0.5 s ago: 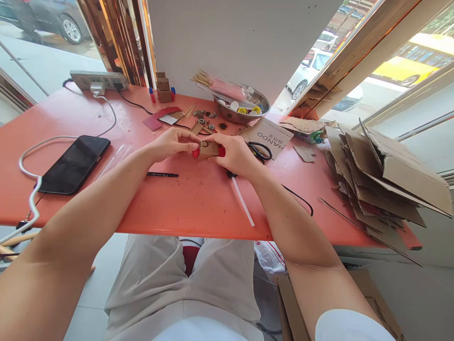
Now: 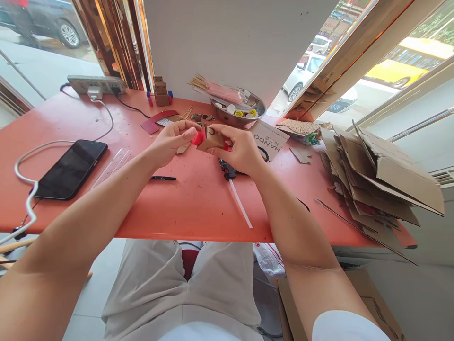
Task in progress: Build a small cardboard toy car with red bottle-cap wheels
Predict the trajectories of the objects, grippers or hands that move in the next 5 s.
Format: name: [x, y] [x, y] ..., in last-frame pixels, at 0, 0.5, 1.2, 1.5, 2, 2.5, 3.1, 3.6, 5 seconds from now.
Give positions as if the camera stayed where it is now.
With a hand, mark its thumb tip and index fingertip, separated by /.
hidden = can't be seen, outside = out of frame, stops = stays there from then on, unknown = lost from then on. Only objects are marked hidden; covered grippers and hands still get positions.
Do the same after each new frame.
folded brown cardboard strip: [213, 139] [215, 135] [212, 138] [213, 137] [215, 137] [214, 139] [214, 139] [206, 133] [208, 137]
left hand: [201, 130]/[199, 132] [205, 124]/[203, 131] [206, 130]/[206, 138] [204, 132]/[211, 137] [210, 132]/[211, 138] [210, 129]/[206, 138] [215, 131]/[215, 142] [201, 123]/[208, 128] [212, 142]/[206, 134]
right hand: [204, 150]/[199, 133] [204, 145]/[200, 126] [200, 149]/[195, 127] [198, 148]/[196, 127] [199, 148]/[199, 127] [201, 149]/[197, 129] [197, 148]/[195, 128] [192, 144]/[206, 125] [198, 143]/[209, 127]

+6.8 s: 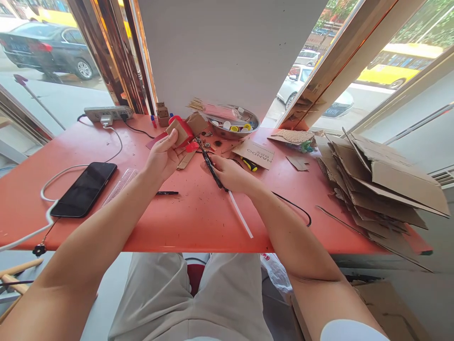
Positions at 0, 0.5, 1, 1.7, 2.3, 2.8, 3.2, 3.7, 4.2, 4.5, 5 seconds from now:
cardboard car chassis with red bottle-cap wheels: [183, 134] [185, 135] [185, 135] [188, 138] [190, 139] [193, 141] [190, 141] [189, 147] [187, 140] [198, 162] [201, 177]
folded brown cardboard strip: [179, 132] [180, 134] [179, 134] [185, 137] [187, 139] [189, 142] [182, 140] [180, 147] [185, 142] [194, 161] [198, 173]
black-handled scissors: [206, 156] [207, 156] [204, 153] [206, 156] [207, 156] [210, 157] [236, 140] [228, 140] [216, 147] [245, 144] [251, 155]
left hand: [180, 126]/[182, 129] [180, 125]/[183, 129] [180, 128]/[183, 131] [189, 134]/[186, 136] [190, 134]/[184, 141] [194, 139]/[188, 144] [184, 136]/[187, 136] [184, 134]/[194, 140] [191, 138]/[188, 135] [197, 170]/[200, 159] [197, 184]/[198, 176]
right hand: [199, 163]/[206, 171] [198, 160]/[209, 170] [197, 161]/[205, 170] [202, 160]/[207, 170] [203, 160]/[207, 170] [204, 160]/[208, 169] [217, 127]/[225, 150] [211, 137]/[215, 151] [208, 156]/[213, 155] [240, 148]/[248, 154] [251, 162]/[257, 159]

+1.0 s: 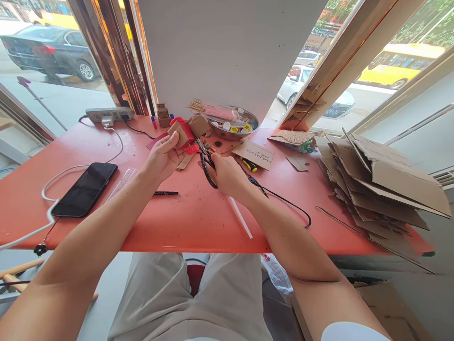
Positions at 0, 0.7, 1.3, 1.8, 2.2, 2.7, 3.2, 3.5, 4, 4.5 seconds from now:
cardboard car chassis with red bottle-cap wheels: [184, 135] [188, 139] [190, 140] [193, 141] [190, 142] [188, 148] [187, 141] [198, 162] [201, 177] [199, 178]
folded brown cardboard strip: [179, 134] [185, 138] [186, 140] [189, 142] [182, 141] [180, 147] [185, 142] [194, 161] [198, 173] [197, 166]
black-handled scissors: [204, 153] [205, 156] [207, 157] [209, 157] [235, 141] [227, 140] [215, 147] [245, 144] [250, 155] [252, 160]
left hand: [180, 128]/[183, 132] [189, 134]/[186, 137] [189, 135]/[184, 142] [194, 139]/[188, 144] [184, 136]/[187, 137] [183, 135]/[194, 141] [191, 139]/[188, 136] [197, 170]/[200, 159] [197, 184]/[198, 177] [199, 173]/[194, 170]
right hand: [197, 162]/[205, 170] [202, 161]/[207, 170] [203, 161]/[207, 170] [204, 160]/[208, 169] [217, 127]/[224, 150] [211, 138]/[215, 151] [208, 156]/[213, 156] [240, 148]/[248, 154] [251, 162]/[257, 160] [247, 185]/[235, 175]

